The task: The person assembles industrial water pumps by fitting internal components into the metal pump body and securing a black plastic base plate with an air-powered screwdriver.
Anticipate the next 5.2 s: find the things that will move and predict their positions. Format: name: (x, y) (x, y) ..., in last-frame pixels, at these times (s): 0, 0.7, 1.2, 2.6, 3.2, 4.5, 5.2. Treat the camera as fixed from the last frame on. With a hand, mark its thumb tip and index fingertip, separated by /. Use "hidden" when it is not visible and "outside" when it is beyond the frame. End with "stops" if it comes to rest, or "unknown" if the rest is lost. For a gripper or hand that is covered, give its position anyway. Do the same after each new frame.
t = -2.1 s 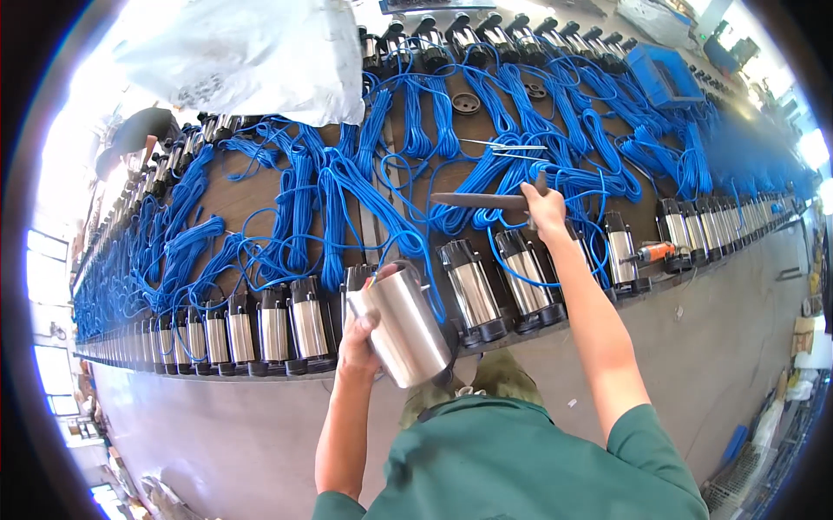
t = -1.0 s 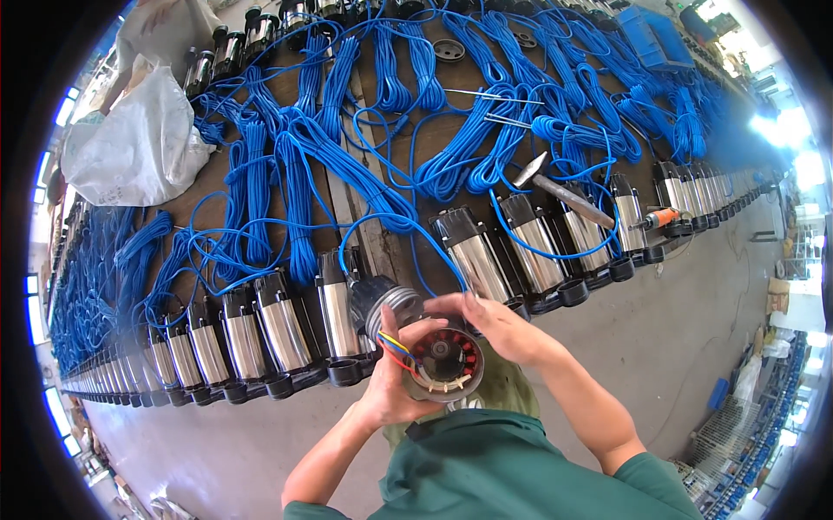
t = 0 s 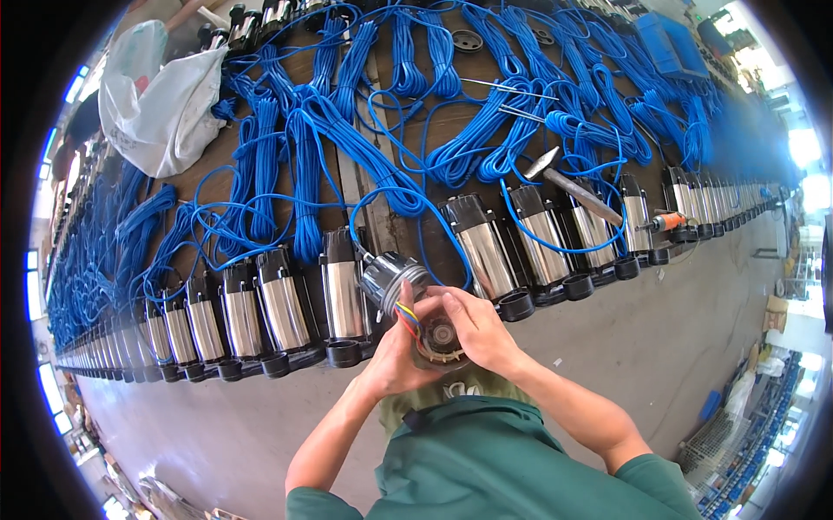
stainless steel cylindrical pump body: (440, 338) (444, 331) (437, 326) stops
black pump cap with blue cable: (391, 281) (396, 274) (396, 280) (427, 276) (420, 276) (425, 279) (409, 280)
left hand: (448, 365)/(411, 282) (461, 355)/(423, 290) (435, 347)/(405, 301) (458, 307)/(443, 296) (451, 301)/(440, 295) (456, 302)/(442, 298) (441, 298)/(433, 301)
right hand: (445, 297)/(432, 293) (456, 272)/(458, 251) (443, 284)/(440, 277) (491, 270)/(478, 286) (482, 270)/(466, 278) (483, 292)/(475, 308) (459, 280)/(458, 293)

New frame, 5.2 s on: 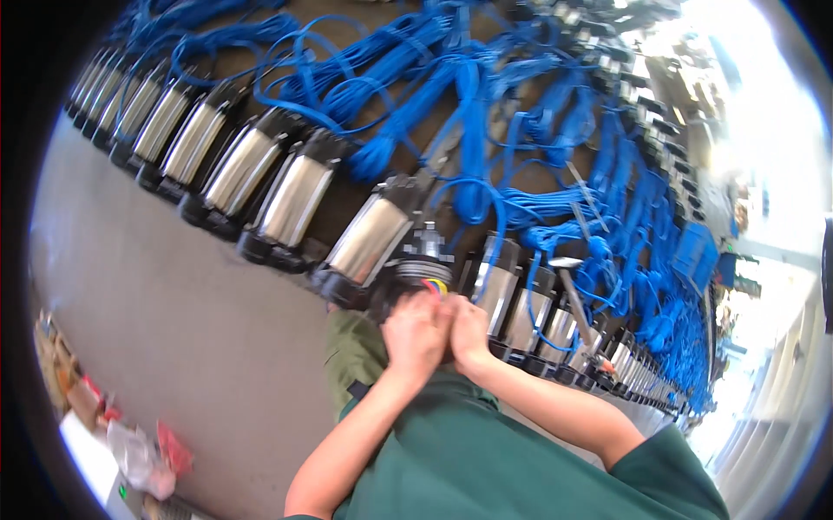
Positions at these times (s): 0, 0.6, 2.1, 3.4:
steel hammer with dark handle: (571, 292) (596, 286) (514, 395) (460, 358)
stainless steel cylindrical pump body: (422, 322) (435, 336) stops
left hand: (450, 304)/(437, 300) (441, 348)/(421, 298) (461, 345)/(438, 303) (450, 344)/(430, 300)
right hand: (458, 298)/(443, 305) (582, 311)/(589, 324) (494, 391)/(490, 399) (461, 371)/(466, 372)

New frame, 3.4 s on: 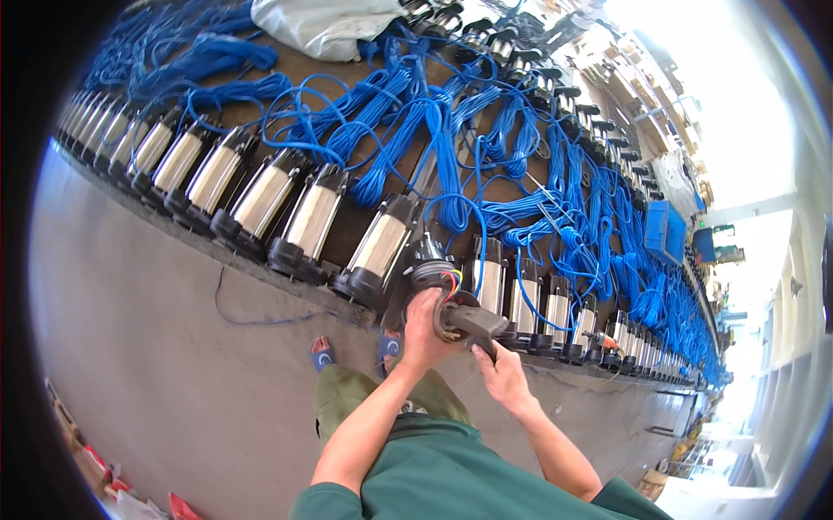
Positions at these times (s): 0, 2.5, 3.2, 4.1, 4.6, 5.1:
steel hammer with dark handle: (478, 330) (561, 247) (561, 247) (541, 230) (564, 279) (485, 330)
black pump cap with blue cable: (431, 268) (448, 260) (437, 241) (438, 250) stops
right hand: (481, 348)/(485, 353) (462, 266)/(464, 250) (465, 331)/(475, 317) (528, 248)/(536, 246) (547, 298)/(545, 312) (486, 351)/(498, 352)

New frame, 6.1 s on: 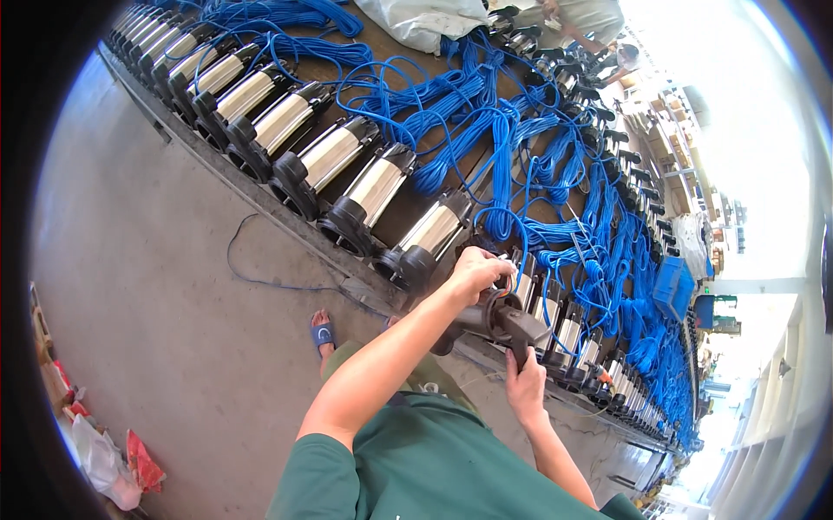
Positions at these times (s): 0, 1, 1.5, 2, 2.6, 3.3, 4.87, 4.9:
steel hammer with dark handle: (518, 337) (551, 250) (551, 264) stops
black pump cap with blue cable: (483, 248) (472, 240) (544, 265) (528, 295) (559, 304) (533, 278) (531, 303) (531, 303)
left hand: (510, 267)/(503, 269) (455, 236)/(461, 220) (510, 269)/(512, 245) (492, 283)/(483, 285) (494, 308)/(493, 315) (496, 312)/(475, 319) (500, 310)/(501, 296) (501, 310)/(499, 295)
right hand: (515, 350)/(522, 353) (550, 273)/(554, 276) (552, 234)/(534, 234) (552, 264)/(539, 266) (574, 279)/(562, 275) (544, 246)/(530, 250) (557, 269)/(541, 272) (556, 269)/(540, 272)

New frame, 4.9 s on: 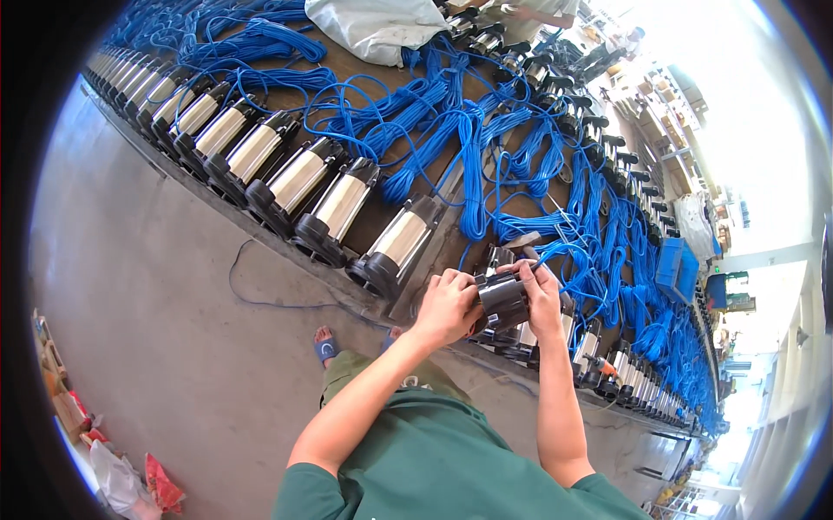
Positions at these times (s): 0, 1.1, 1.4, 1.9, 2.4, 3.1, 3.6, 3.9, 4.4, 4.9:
black pump cap with blue cable: (502, 299) (504, 301) (493, 306) (505, 309) (501, 314) (475, 306) (466, 305) (460, 308) (468, 314) (467, 310)
left hand: (476, 309)/(474, 295) (477, 315)/(475, 291) (466, 323)/(458, 305) (479, 339)/(477, 280) (477, 339)/(476, 280) (479, 321)/(474, 276) (468, 302)/(463, 277) (463, 311)/(460, 282) (475, 315)/(470, 286) (479, 313)/(471, 284)
right hand: (527, 262)/(512, 267) (532, 268)/(518, 272) (522, 273)/(510, 276) (536, 277)/(523, 280) (533, 283)/(524, 287) (485, 302)/(493, 288) (533, 183)/(518, 200) (469, 211)/(470, 211) (526, 233)/(529, 241) (529, 263)/(537, 252)

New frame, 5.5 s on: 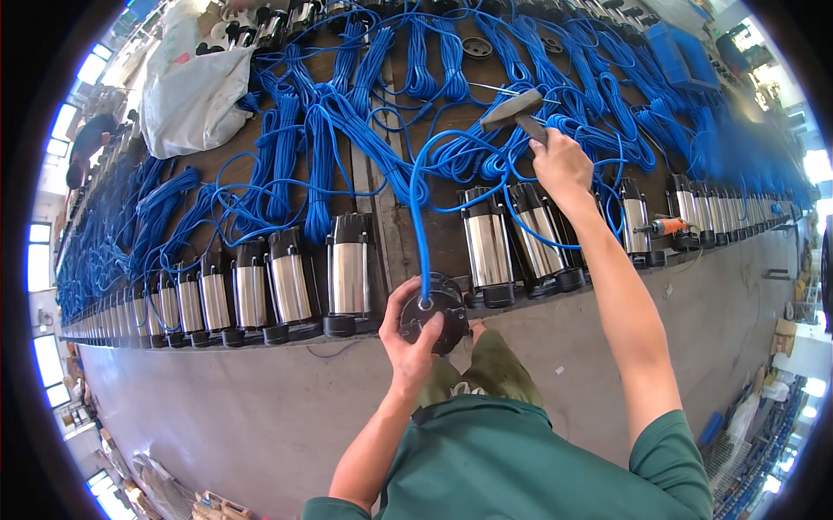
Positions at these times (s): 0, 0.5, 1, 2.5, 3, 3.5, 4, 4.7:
steel hammer with dark handle: (525, 120) (537, 337) (525, 318) (496, 317) (466, 326) (574, 331) (534, 315) (548, 321)
black pump cap with blue cable: (432, 316) (435, 318) (442, 310) (448, 312) (450, 310) (501, 276) (501, 272) (441, 301)
left hand: (441, 319)/(422, 287) (441, 318)/(422, 285) (449, 308)/(424, 278) (469, 330)/(428, 282) (470, 331)/(432, 280) (471, 337)/(437, 328) (470, 334)/(440, 323) (447, 354)/(421, 339)
right hand: (538, 144)/(549, 146) (529, 361)/(542, 351) (513, 349)/(524, 338) (500, 353)/(520, 354) (477, 349)/(493, 343) (557, 349)/(569, 363) (521, 336)/(540, 351) (530, 351)/(539, 352)

